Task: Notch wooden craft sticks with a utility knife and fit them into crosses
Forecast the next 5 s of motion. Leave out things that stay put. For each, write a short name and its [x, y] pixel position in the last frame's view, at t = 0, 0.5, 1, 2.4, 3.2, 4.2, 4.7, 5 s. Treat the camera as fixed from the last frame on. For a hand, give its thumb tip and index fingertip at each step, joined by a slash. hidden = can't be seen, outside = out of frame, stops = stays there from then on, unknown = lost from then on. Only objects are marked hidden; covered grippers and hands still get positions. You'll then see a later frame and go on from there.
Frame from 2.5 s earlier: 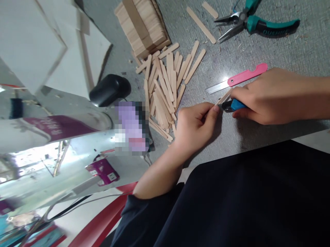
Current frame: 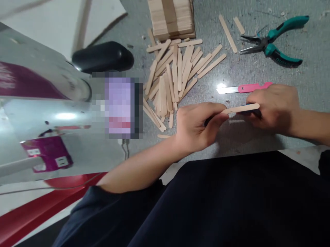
blue and black utility knife: [254, 113] [250, 109] [253, 102] [260, 121] [261, 125] [263, 112] [244, 109] [242, 109]
wooden craft stick: [238, 110] [239, 108] [236, 104] [230, 98] [231, 97] [226, 91] [203, 87] [211, 87]
left hand: [231, 113]/[226, 119] [229, 112]/[227, 118] [225, 110]/[223, 115] [223, 103]/[224, 117] [226, 102]/[222, 111] [216, 95]/[206, 117] [189, 73]/[205, 116] [207, 81]/[209, 119]
right hand: [239, 108]/[244, 104] [241, 102]/[252, 106] [245, 103]/[243, 90] [233, 110]/[249, 125] [232, 98]/[245, 123] [244, 98]/[242, 118] [229, 112]/[238, 105] [233, 101]/[235, 110]

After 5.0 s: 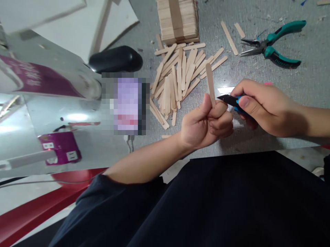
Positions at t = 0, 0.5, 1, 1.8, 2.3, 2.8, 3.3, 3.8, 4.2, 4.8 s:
blue and black utility knife: [240, 106] [240, 111] [242, 114] [253, 121] [246, 114] [246, 113] [242, 112] [245, 110] [243, 109] [248, 107]
wooden craft stick: [211, 86] [217, 88] [219, 89] [223, 91] [221, 91] [221, 90] [225, 90] [226, 92] [227, 91] [228, 89]
left hand: [206, 79]/[209, 117] [215, 83]/[212, 120] [220, 84]/[212, 123] [227, 88]/[214, 125] [216, 85]/[209, 121] [217, 85]/[210, 119] [222, 87]/[210, 119] [226, 100]/[211, 120] [227, 111]/[210, 122] [227, 109]/[210, 118]
right hand: [231, 99]/[234, 108] [230, 102]/[231, 111] [233, 102]/[236, 114] [232, 101]/[236, 115] [233, 100]/[233, 111] [234, 101]/[231, 110] [237, 107]/[225, 113] [239, 105]/[230, 111] [236, 109]/[225, 113] [238, 116]/[232, 103]

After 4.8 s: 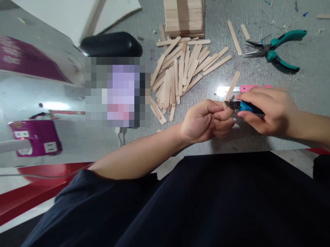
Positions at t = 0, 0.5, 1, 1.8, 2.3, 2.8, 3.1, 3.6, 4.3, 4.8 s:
blue and black utility knife: [249, 108] [247, 107] [257, 75] hidden hidden hidden hidden hidden hidden hidden
wooden craft stick: [232, 89] [232, 89] [203, 68] [220, 67] [213, 56] [209, 53] [216, 59] [220, 65] [223, 70] [225, 64]
wooden craft stick: [218, 65] [218, 65] [218, 65] [218, 65] [226, 74] [226, 61] [217, 68] [219, 76] [221, 81] [220, 77]
left hand: [229, 107]/[211, 116] [228, 104]/[210, 116] [205, 74]/[197, 102] [217, 84]/[224, 94] [213, 74]/[218, 84] [206, 70]/[215, 77] [210, 77]/[219, 81] [213, 85]/[215, 96] [213, 96]/[218, 94] [213, 80]/[219, 87]
right hand: [238, 115]/[232, 102] [237, 114]/[234, 98] [247, 80]/[250, 71] [226, 68]/[225, 72] [232, 75]/[228, 78] [224, 66]/[243, 78] [214, 73]/[237, 86] [216, 77]/[234, 93] [208, 83]/[239, 95] [216, 77]/[223, 86]

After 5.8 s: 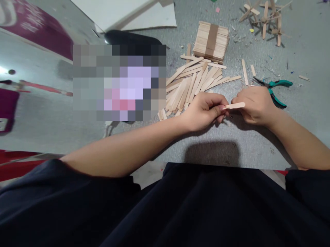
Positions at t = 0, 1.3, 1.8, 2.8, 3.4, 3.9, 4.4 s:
wooden craft stick: [233, 106] [233, 96] [234, 90] [220, 80] [227, 81] [228, 82] [224, 83]
wooden craft stick: hidden [217, 102] [227, 90] [234, 79] [231, 80] [237, 75] [243, 70]
left hand: [237, 110]/[225, 117] [237, 109]/[224, 116] [224, 98]/[226, 103] [224, 83]/[220, 92] [233, 89]/[226, 97] [231, 93]/[225, 100] [228, 92]/[222, 97]
right hand: [233, 108]/[232, 111] [229, 103]/[229, 111] [225, 104]/[243, 119] [236, 88]/[236, 100] [235, 95]/[233, 101] [232, 100]/[231, 105] [245, 82]/[242, 93]

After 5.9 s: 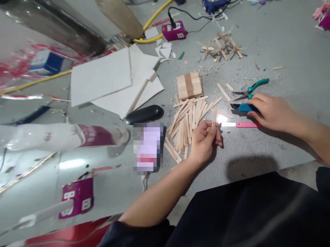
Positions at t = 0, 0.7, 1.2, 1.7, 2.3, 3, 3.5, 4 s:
blue and black utility knife: [247, 108] [244, 110] [242, 111] [240, 100] [239, 97] [240, 107] [242, 106] [242, 105]
wooden craft stick: [214, 119] [211, 120] [205, 121] [205, 117] [207, 116] [205, 114] [235, 143] [230, 136]
left hand: [219, 123]/[215, 129] [226, 131]/[213, 133] [216, 125]/[209, 134] [211, 123]/[210, 125] [211, 123]/[212, 129] [209, 120]/[211, 127] [226, 144]/[226, 147] [221, 136]/[221, 143]
right hand: [247, 113]/[245, 107] [244, 117]/[237, 108] [242, 121]/[236, 111] [247, 115]/[237, 96] [248, 115]/[241, 92] [244, 117]/[236, 106] [246, 114]/[239, 107] [245, 114]/[238, 108]

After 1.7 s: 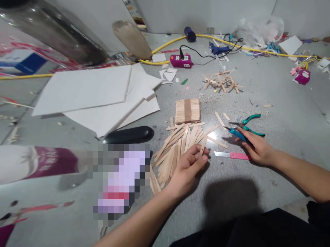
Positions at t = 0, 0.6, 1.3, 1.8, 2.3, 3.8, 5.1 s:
blue and black utility knife: [239, 135] [238, 131] [239, 141] [240, 139] [240, 139] [239, 162] [239, 151]
wooden craft stick: [203, 147] [204, 146] [203, 144] [230, 177] [225, 168] [219, 159] [211, 153]
left hand: [209, 155]/[205, 155] [209, 156]/[207, 159] [208, 152]/[207, 157] [221, 177]/[220, 181] [216, 169]/[215, 175] [216, 166]/[213, 169] [212, 159]/[207, 164]
right hand: [242, 145]/[236, 128] [243, 146]/[239, 126] [240, 148]/[232, 136] [241, 145]/[235, 138] [241, 145]/[235, 138] [241, 170]/[231, 155] [240, 158]/[234, 147]

